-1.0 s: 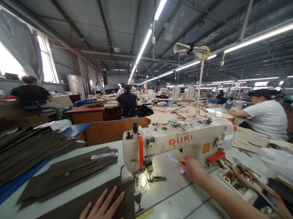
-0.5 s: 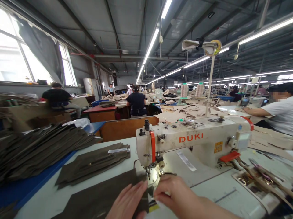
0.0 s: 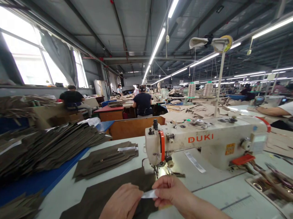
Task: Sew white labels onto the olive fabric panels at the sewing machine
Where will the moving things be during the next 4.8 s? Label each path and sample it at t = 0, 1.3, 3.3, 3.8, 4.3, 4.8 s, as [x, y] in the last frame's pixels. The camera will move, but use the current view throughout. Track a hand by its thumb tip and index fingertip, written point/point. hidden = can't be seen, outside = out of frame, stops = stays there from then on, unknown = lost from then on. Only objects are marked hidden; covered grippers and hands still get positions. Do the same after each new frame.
olive fabric panel: [110, 196] [116, 191] [120, 185] [122, 184] [125, 182] [125, 181]
white label: [149, 195] [154, 187] [154, 180] [156, 175] stops
left hand: [139, 199]/[144, 197] [151, 188]/[154, 191] unknown
right hand: [151, 194]/[154, 190] [153, 215]/[156, 213] [157, 187]/[157, 186] [158, 183]/[159, 183] [160, 183]/[161, 183] [162, 186]/[162, 187]

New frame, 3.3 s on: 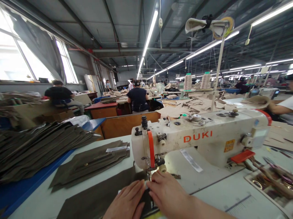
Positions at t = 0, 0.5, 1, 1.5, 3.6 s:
olive fabric panel: [103, 196] [107, 195] [110, 192] [111, 189] [87, 161]
white label: [146, 185] [149, 179] [150, 180] [150, 179] [111, 152]
right hand: [148, 194]/[149, 191] [150, 188]/[151, 187] [152, 188]/[153, 188] [155, 190]/[154, 191] [150, 197]/[156, 206]

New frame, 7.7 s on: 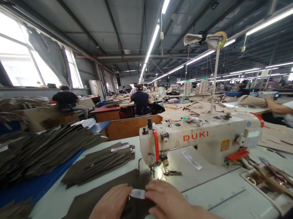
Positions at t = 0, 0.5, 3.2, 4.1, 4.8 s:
olive fabric panel: [105, 198] [104, 200] [117, 185] [121, 180] [119, 179]
white label: [138, 194] [147, 190] [152, 180] [154, 177] [147, 174]
left hand: [122, 197]/[132, 193] [139, 194]/[145, 199] unknown
right hand: [147, 214]/[145, 202] outside/[143, 211] [157, 185]/[157, 187] [158, 184]/[159, 186] [158, 184]/[160, 187]

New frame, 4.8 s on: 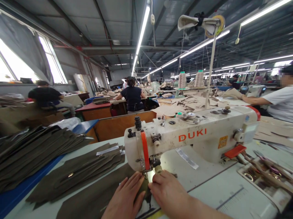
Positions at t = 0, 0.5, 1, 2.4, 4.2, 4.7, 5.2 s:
olive fabric panel: [101, 195] [74, 182] [32, 163] [62, 182] stops
white label: [139, 181] hidden hidden [104, 154] stops
white label: hidden hidden hidden hidden [185, 158] [186, 158] outside
right hand: [151, 191]/[153, 194] [151, 203]/[153, 215] [152, 203]/[151, 214] [149, 211]/outside [191, 163]/[187, 163] [195, 158]/[193, 162] [146, 217]/outside

